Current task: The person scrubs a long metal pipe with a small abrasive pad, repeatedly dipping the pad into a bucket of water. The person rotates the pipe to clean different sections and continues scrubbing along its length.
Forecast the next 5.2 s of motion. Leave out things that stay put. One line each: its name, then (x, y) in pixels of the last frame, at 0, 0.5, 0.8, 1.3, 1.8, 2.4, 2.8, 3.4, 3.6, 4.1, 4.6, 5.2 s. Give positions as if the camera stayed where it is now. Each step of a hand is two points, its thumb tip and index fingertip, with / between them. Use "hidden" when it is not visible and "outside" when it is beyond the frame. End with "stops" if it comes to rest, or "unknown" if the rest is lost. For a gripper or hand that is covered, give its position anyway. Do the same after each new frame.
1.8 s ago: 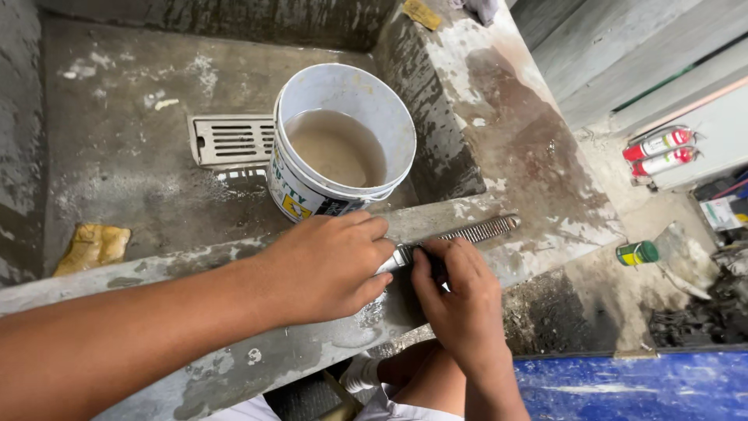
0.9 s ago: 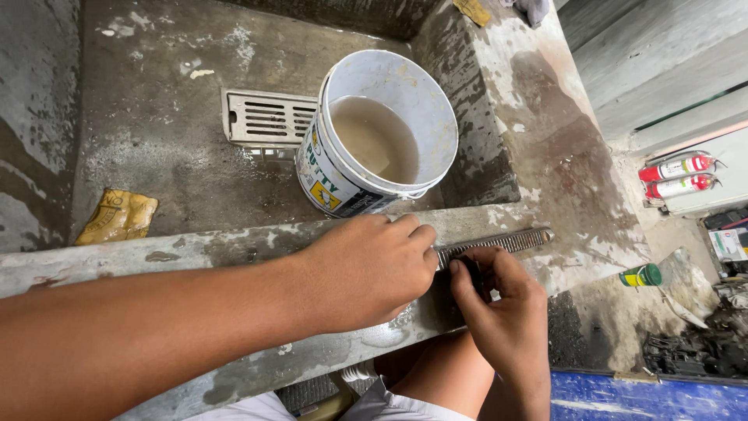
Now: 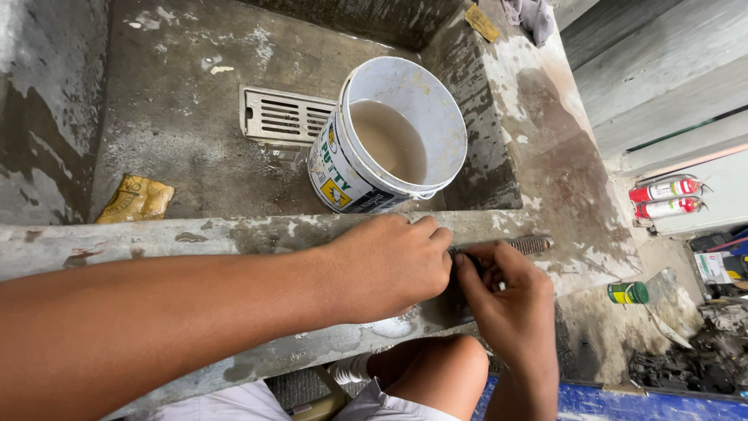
long toothed metal pipe: (514, 246) (505, 246) (496, 249) (513, 248) (496, 247) (511, 247) (505, 247) (509, 248) (492, 253) (505, 249) (507, 249) (490, 250)
small dark abrasive pad: (475, 264) (474, 271) (475, 273) (473, 265) (474, 276) (472, 267) (472, 274) (472, 274) (473, 292) (471, 275) (470, 273) (478, 272)
left hand: (414, 283)/(420, 266) (410, 280)/(414, 265) (412, 283)/(418, 266) (409, 278)/(417, 263) (415, 280)/(418, 262) (409, 282)/(413, 267) (410, 283)/(414, 269) (410, 283)/(416, 267) (408, 288)/(417, 269) (410, 288)/(416, 273) (408, 288)/(415, 271) (397, 292)/(406, 266)

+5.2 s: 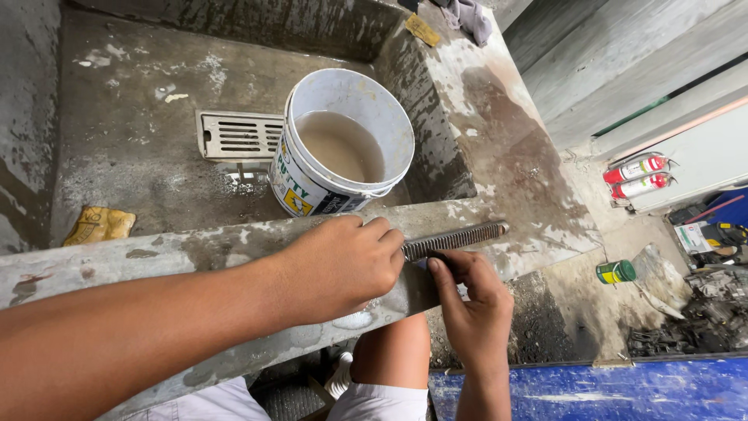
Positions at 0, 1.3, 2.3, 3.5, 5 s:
small dark abrasive pad: (444, 262) (443, 270) (441, 263) (437, 283) hidden
left hand: (368, 290)/(374, 264) (376, 289)/(383, 273) (373, 294)/(380, 279) (371, 288)/(375, 273) (353, 289)/(367, 232)
right hand: (437, 264)/(442, 252) (428, 259)/(432, 256) (428, 256)/(432, 252) (419, 259)/(423, 253) outside

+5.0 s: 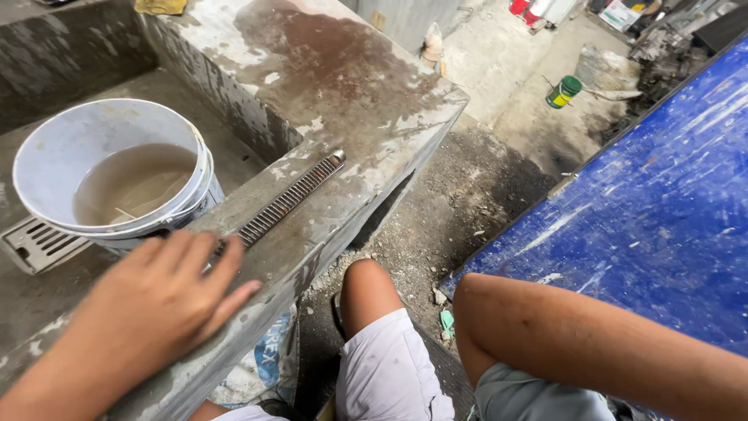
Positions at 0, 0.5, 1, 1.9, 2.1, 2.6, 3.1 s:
long toothed metal pipe: (280, 205) (261, 208) (261, 208) (292, 205) (297, 200) (311, 183) (325, 181)
small dark abrasive pad: hidden hidden hidden (326, 220) (327, 218) (306, 204) (297, 216)
left hand: (250, 294)/(230, 238) (503, 302)/(488, 299) (366, 278)/(373, 249) (267, 255)/(251, 234) (271, 253)/(256, 233) (278, 235)/(268, 211) (267, 220)/(266, 206)
right hand: (731, 231)/(723, 224) (673, 210)/(667, 205) (604, 196)/(593, 189) (320, 228)/(318, 215) (322, 226)/(322, 214) (312, 216)/(312, 200) (314, 216)/(302, 199)

